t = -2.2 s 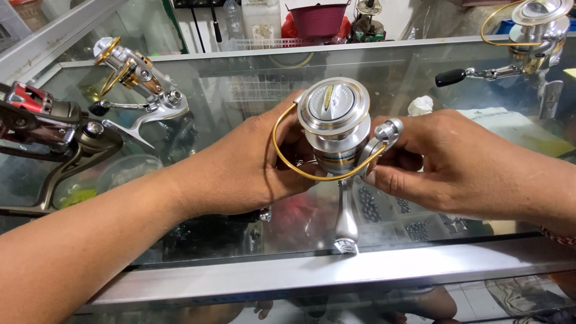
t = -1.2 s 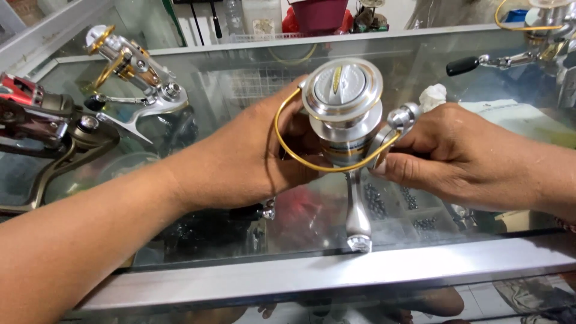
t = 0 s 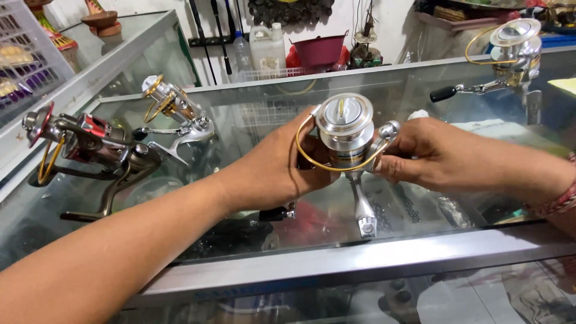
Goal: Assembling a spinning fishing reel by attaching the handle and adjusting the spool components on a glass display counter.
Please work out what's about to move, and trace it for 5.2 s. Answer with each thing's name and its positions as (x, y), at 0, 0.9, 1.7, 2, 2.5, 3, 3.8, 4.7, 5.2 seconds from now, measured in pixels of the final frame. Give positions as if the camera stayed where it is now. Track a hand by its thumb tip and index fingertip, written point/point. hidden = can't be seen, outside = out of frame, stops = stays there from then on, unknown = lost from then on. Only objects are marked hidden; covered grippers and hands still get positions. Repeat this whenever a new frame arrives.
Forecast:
left hand: (345, 174)/(351, 119) (345, 171)/(353, 115) (347, 185)/(355, 112) (350, 184)/(358, 122) (344, 184)/(356, 113) (297, 100)/(317, 95) (326, 124)/(340, 120) (320, 130)/(336, 121) (328, 126)/(349, 127)
right hand: (375, 167)/(406, 179) (347, 107)/(374, 109) (395, 173)/(398, 168) (371, 170)/(371, 169) (391, 202)/(392, 177) (358, 234)/(367, 237) (364, 227)/(373, 237) (366, 227)/(375, 239) (367, 226)/(378, 238)

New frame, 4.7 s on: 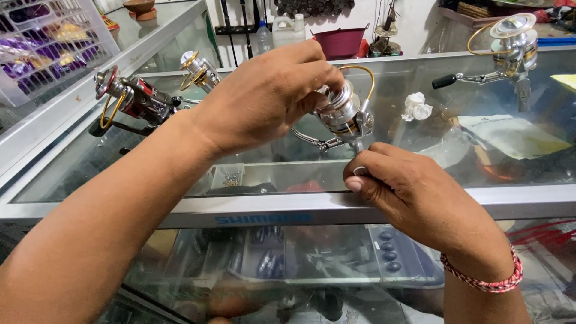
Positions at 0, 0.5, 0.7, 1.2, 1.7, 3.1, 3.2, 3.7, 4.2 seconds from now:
left hand: (322, 98)/(333, 90) (326, 92)/(341, 92) (321, 92)/(332, 86) (324, 97)/(339, 87) (331, 91)/(329, 93) (318, 87)/(332, 87) (322, 80)/(323, 87) (322, 97)/(330, 93) (319, 98)/(331, 92)

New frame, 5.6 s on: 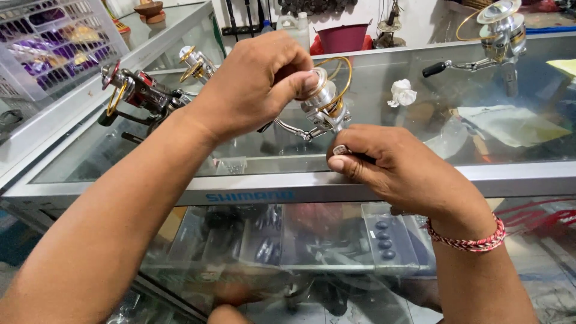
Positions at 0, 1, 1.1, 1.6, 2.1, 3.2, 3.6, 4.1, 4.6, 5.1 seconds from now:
silver spinning reel with gold bail: (326, 108) (325, 104) (322, 107) (324, 103) (321, 109) (309, 104) (311, 100) (305, 99) (309, 100) (310, 100)
left hand: (313, 74)/(296, 80) (315, 77)/(304, 80) (318, 67)/(298, 87) (312, 83)/(318, 69) (294, 89)/(306, 86) (297, 88)/(297, 80) (295, 88)/(295, 75) (289, 62)/(295, 71) (298, 82)/(278, 84) (288, 102)/(304, 80)
right hand: (331, 158)/(351, 170) (331, 159)/(348, 169) (330, 158)/(345, 169) (329, 153)/(369, 164) (324, 160)/(358, 172) (320, 163)/(334, 174) (324, 158)/(333, 172) (331, 162)/(325, 169) stops

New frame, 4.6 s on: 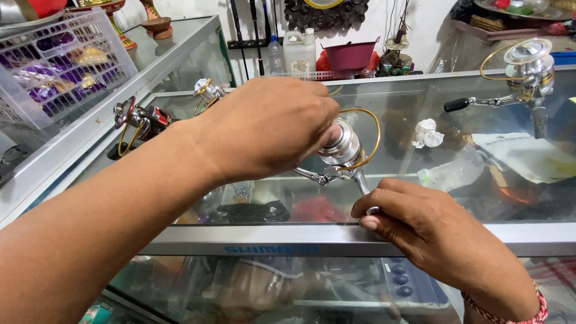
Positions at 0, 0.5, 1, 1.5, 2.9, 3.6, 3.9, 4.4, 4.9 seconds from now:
silver spinning reel with gold bail: (343, 151) (345, 151) (345, 151) (347, 151) (348, 150) (353, 151) stops
left hand: (333, 134)/(311, 134) (322, 154)/(341, 134) (327, 145)/(334, 131) (330, 134)/(343, 125) (330, 139)/(342, 130) (328, 134)/(331, 133) (324, 133)/(331, 129) (333, 135)/(335, 120) (332, 136)/(330, 128)

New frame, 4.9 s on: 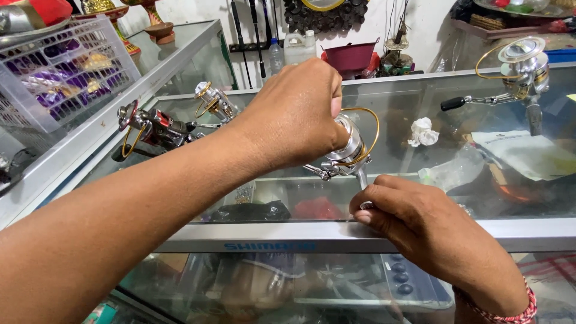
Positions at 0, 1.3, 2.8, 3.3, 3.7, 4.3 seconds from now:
left hand: (324, 134)/(322, 127) (317, 113)/(321, 123) (324, 138)/(326, 131) (328, 137)/(337, 124) (331, 132)/(334, 122) (321, 127)/(330, 125)

